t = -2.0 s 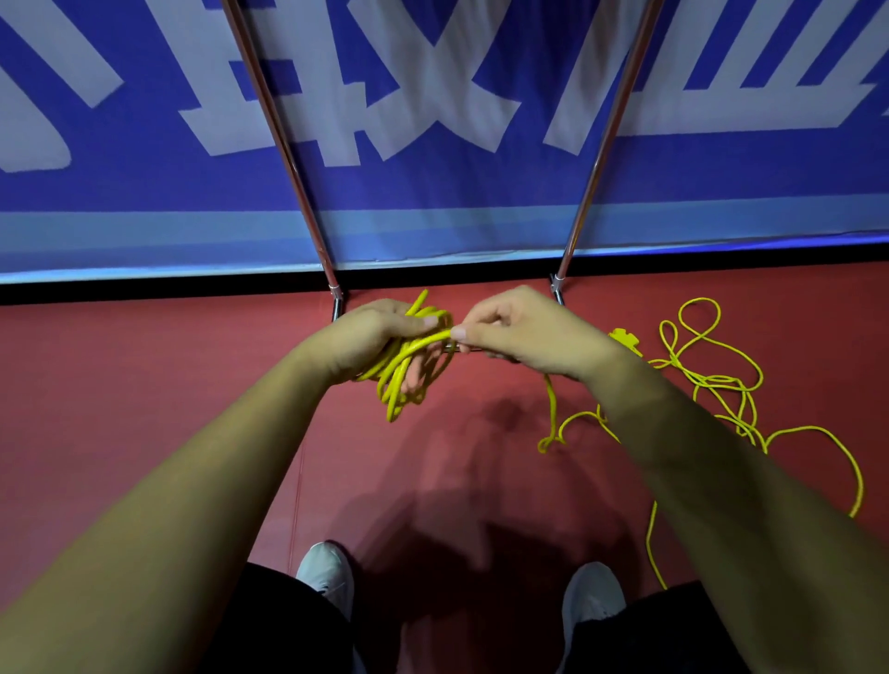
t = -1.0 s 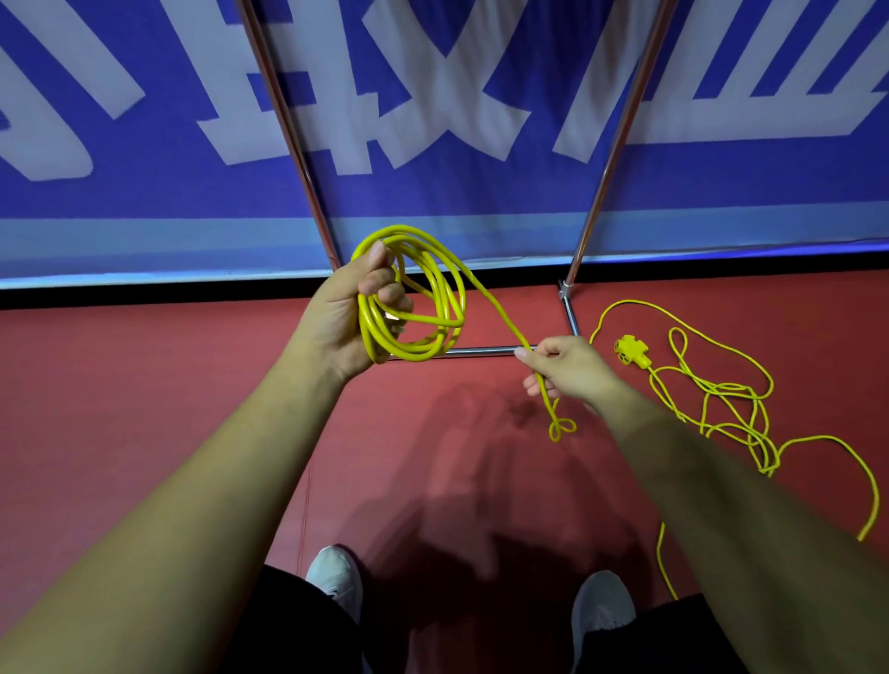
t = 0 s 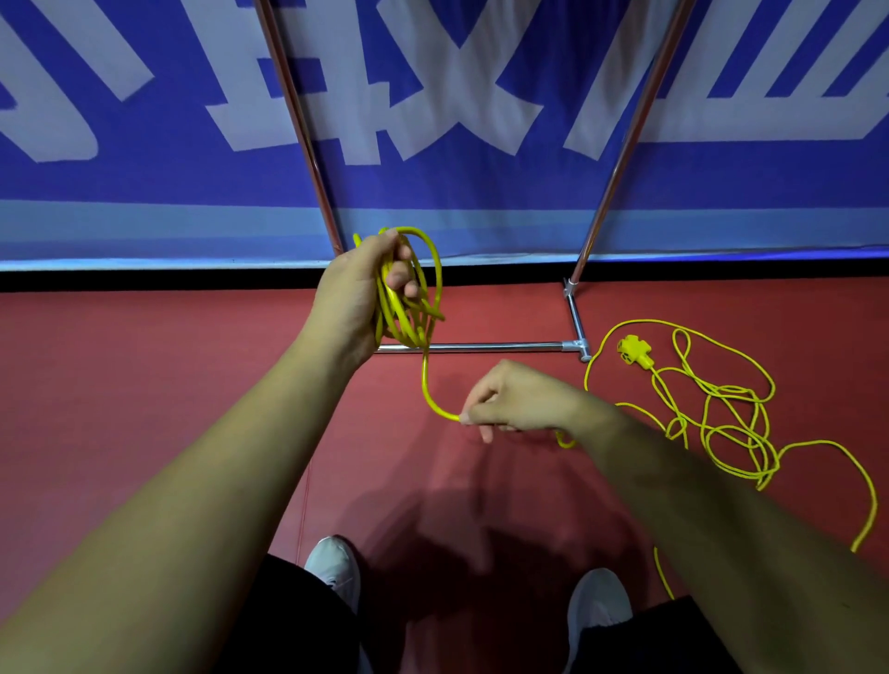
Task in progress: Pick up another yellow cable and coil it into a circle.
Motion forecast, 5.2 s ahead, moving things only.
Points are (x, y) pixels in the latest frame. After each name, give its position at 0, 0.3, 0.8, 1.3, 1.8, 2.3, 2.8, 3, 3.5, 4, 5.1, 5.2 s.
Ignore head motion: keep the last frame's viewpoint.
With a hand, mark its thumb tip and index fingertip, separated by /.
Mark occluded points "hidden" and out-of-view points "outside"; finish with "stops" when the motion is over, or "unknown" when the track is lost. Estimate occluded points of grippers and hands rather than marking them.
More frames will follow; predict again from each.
yellow extension cable: (404, 303) (406, 315) (438, 376) (446, 372) (458, 337) (414, 287) (390, 270) (388, 274) (425, 341) (443, 362) (410, 272) (402, 265)
left hand: (395, 236)/(405, 258) (422, 262)/(418, 290) (496, 339)/(464, 380) (475, 346)/(458, 356) (451, 305)/(441, 315) (366, 220)/(384, 244) (358, 216)/(349, 235) (380, 226)/(374, 241) (464, 325)/(445, 344) (470, 353)/(453, 357) (394, 236)/(393, 249) (381, 228)/(382, 239)
right hand: (465, 417)/(469, 430) (462, 405)/(451, 407) (470, 362)/(499, 328) (504, 332)/(510, 330) (551, 341)/(557, 354) (512, 373)/(513, 388) (488, 391)/(496, 404) (451, 419)/(457, 433) (474, 358)/(467, 363) (505, 303)/(528, 309) (508, 370)/(516, 389) (492, 370)/(497, 389)

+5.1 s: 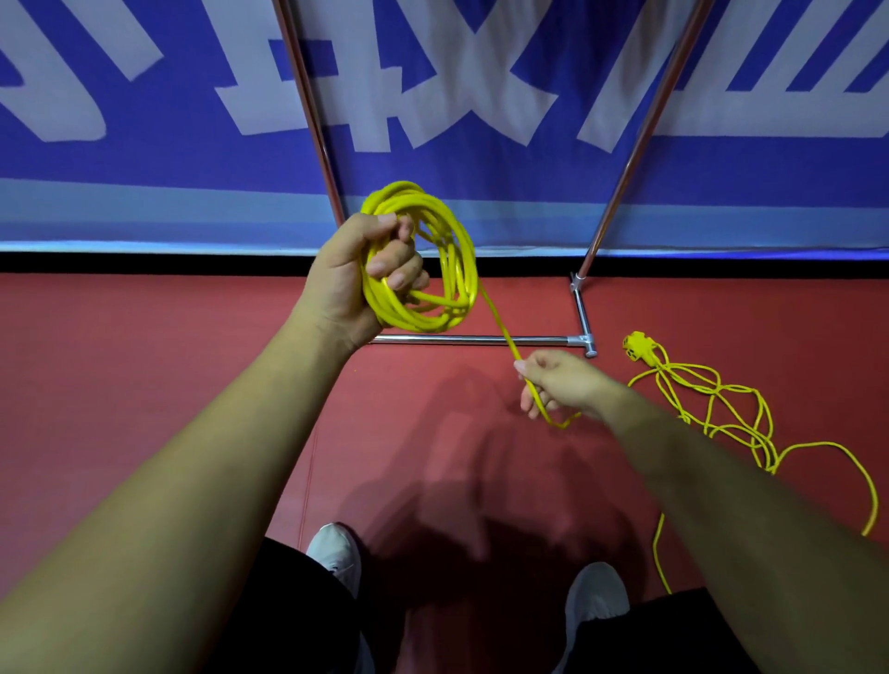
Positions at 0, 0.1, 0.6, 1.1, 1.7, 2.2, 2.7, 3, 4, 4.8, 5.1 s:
yellow extension cable: (421, 261) (413, 254) (363, 227) (423, 333) (415, 300) (435, 288) (403, 251) (392, 262) (447, 336) (444, 368) (448, 356)
left hand: (409, 224)/(407, 236) (395, 215)/(396, 226) (398, 226)/(393, 242) (478, 283)/(451, 333) (414, 284)/(419, 290) (427, 253)/(430, 270) (395, 213)/(382, 228) (403, 225)/(397, 234) (473, 363)/(453, 351) (461, 363)/(470, 307) (455, 335)/(498, 288)
right hand: (516, 363)/(523, 382) (500, 362)/(505, 382) (443, 395)/(437, 404) (487, 305)/(494, 308) (544, 334)/(543, 348) (535, 334)/(529, 343) (509, 371)/(520, 373) (469, 401)/(478, 407) (486, 335)/(490, 314) (499, 324)/(520, 326) (515, 309)/(519, 302)

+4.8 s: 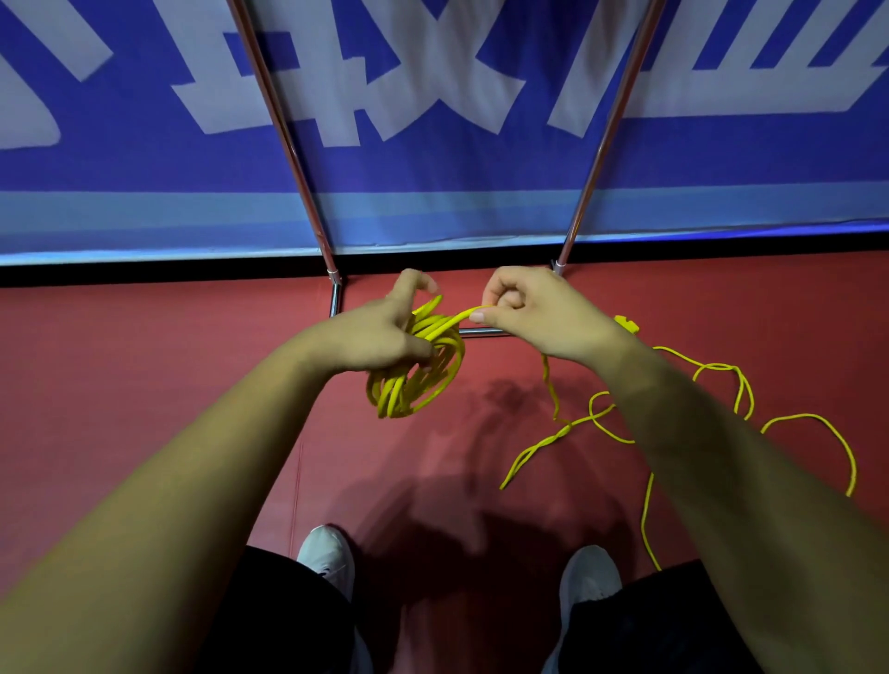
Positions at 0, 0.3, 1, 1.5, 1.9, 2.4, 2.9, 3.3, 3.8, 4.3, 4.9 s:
yellow extension cable: (418, 363) (421, 350) (424, 309) (397, 259) (368, 272) (416, 349) (420, 346) (432, 342) (414, 292) (400, 290) (384, 267)
left hand: (435, 356)/(441, 299) (427, 328)/(468, 278) (409, 270)/(408, 241) (359, 209)/(354, 189) (380, 224)/(373, 219) (462, 314)/(447, 304) (429, 310)/(461, 273) (445, 311)/(445, 280) (383, 221)/(385, 215) (375, 229)/(371, 217) (352, 222)/(342, 205)
right hand: (471, 315)/(492, 315) (487, 298)/(490, 291) (512, 325)/(520, 328) (483, 375)/(485, 395) (431, 385)/(407, 387) (450, 333)/(465, 322) (498, 320)/(508, 326) (488, 290)/(507, 310) (508, 340)/(500, 331) (515, 375)/(499, 379) (476, 318)/(466, 309)

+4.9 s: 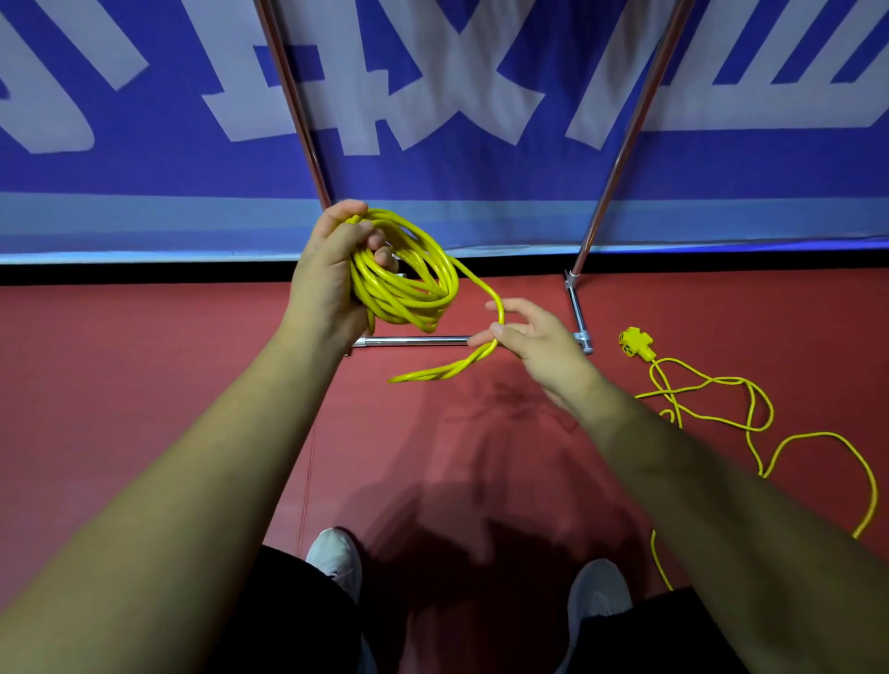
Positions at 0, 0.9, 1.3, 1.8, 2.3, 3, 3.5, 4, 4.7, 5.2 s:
yellow extension cable: (404, 275) (367, 267) (364, 293) (428, 386) (437, 400) (436, 366) (441, 353) (441, 357) (458, 321) (498, 390)
left hand: (375, 231)/(366, 214) (363, 229)/(351, 212) (368, 258)/(359, 240) (451, 346)/(456, 341) (478, 391)/(475, 362) (435, 331)/(462, 297) (432, 314)/(459, 280) (435, 307)/(460, 288) (439, 286)/(445, 243) (478, 369)/(503, 308)
right hand: (492, 327)/(482, 318) (438, 415)/(428, 422) (459, 347)/(452, 369) (511, 302)/(527, 316) (513, 298)/(524, 315) (531, 340)/(504, 337) (471, 328)/(473, 315) (486, 303)/(460, 316) (489, 317)/(479, 309) (504, 352)/(496, 347)

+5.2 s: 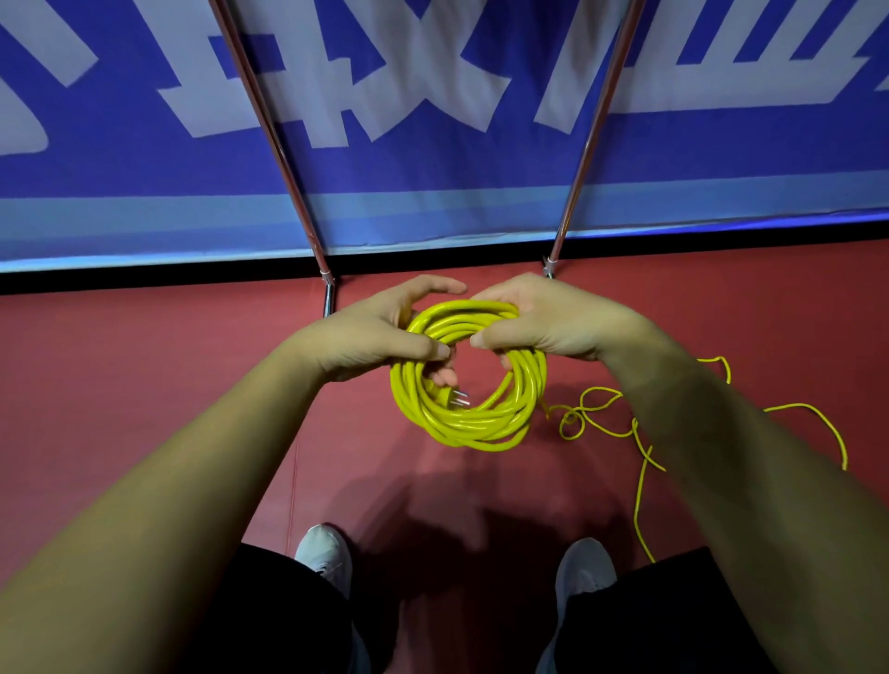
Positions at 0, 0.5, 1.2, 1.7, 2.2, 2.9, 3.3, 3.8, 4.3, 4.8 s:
yellow extension cable: (467, 377) (455, 363) (447, 329) (413, 306) (442, 314) (381, 265) (364, 268) (366, 290) (418, 355) (403, 346)
left hand: (445, 357)/(469, 295) (447, 339)/(486, 281) (442, 294)/(449, 262) (396, 258)/(402, 243) (428, 259)/(434, 245) (351, 229)/(342, 195) (348, 232)/(334, 198) (395, 278)/(391, 243) (463, 367)/(457, 329) (417, 305)/(446, 285)
right hand: (470, 338)/(463, 334) (468, 329)/(462, 322) (467, 298)/(464, 293) (508, 255)/(500, 276) (507, 254)/(502, 284) (470, 360)/(470, 370) (448, 393)/(404, 360) (468, 377)/(418, 360) (455, 315)/(471, 290) (507, 337)/(511, 336)

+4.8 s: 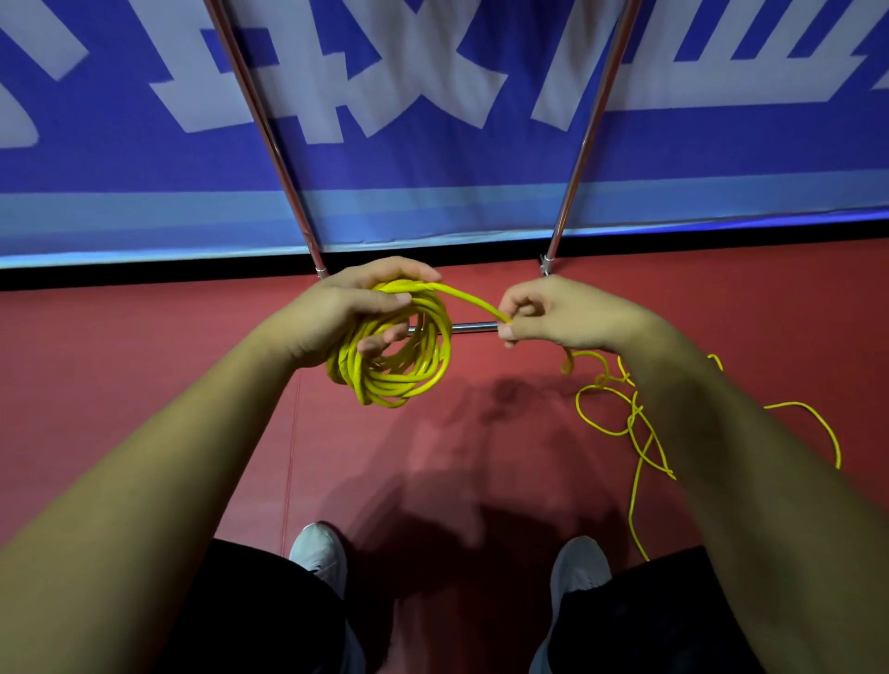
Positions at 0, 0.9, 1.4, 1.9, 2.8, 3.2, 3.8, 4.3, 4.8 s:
yellow extension cable: (396, 345) (367, 257) (319, 252) (328, 275) (411, 372) (409, 335) (419, 323) (389, 259) (362, 243)
left hand: (410, 304)/(440, 284) (310, 190)/(319, 187) (286, 190)/(266, 181) (338, 219)/(326, 218) (446, 358)/(457, 340) (414, 297)/(436, 264) (394, 239)/(430, 224) (336, 191)/(343, 190) (324, 177)/(313, 174)
right hand: (501, 335)/(506, 335) (482, 343)/(480, 346) (404, 405)/(371, 369) (417, 409)/(367, 364) (459, 332)/(440, 316) (504, 324)/(506, 317) (490, 284)/(488, 308) (500, 338)/(495, 345) (426, 359)/(412, 366)

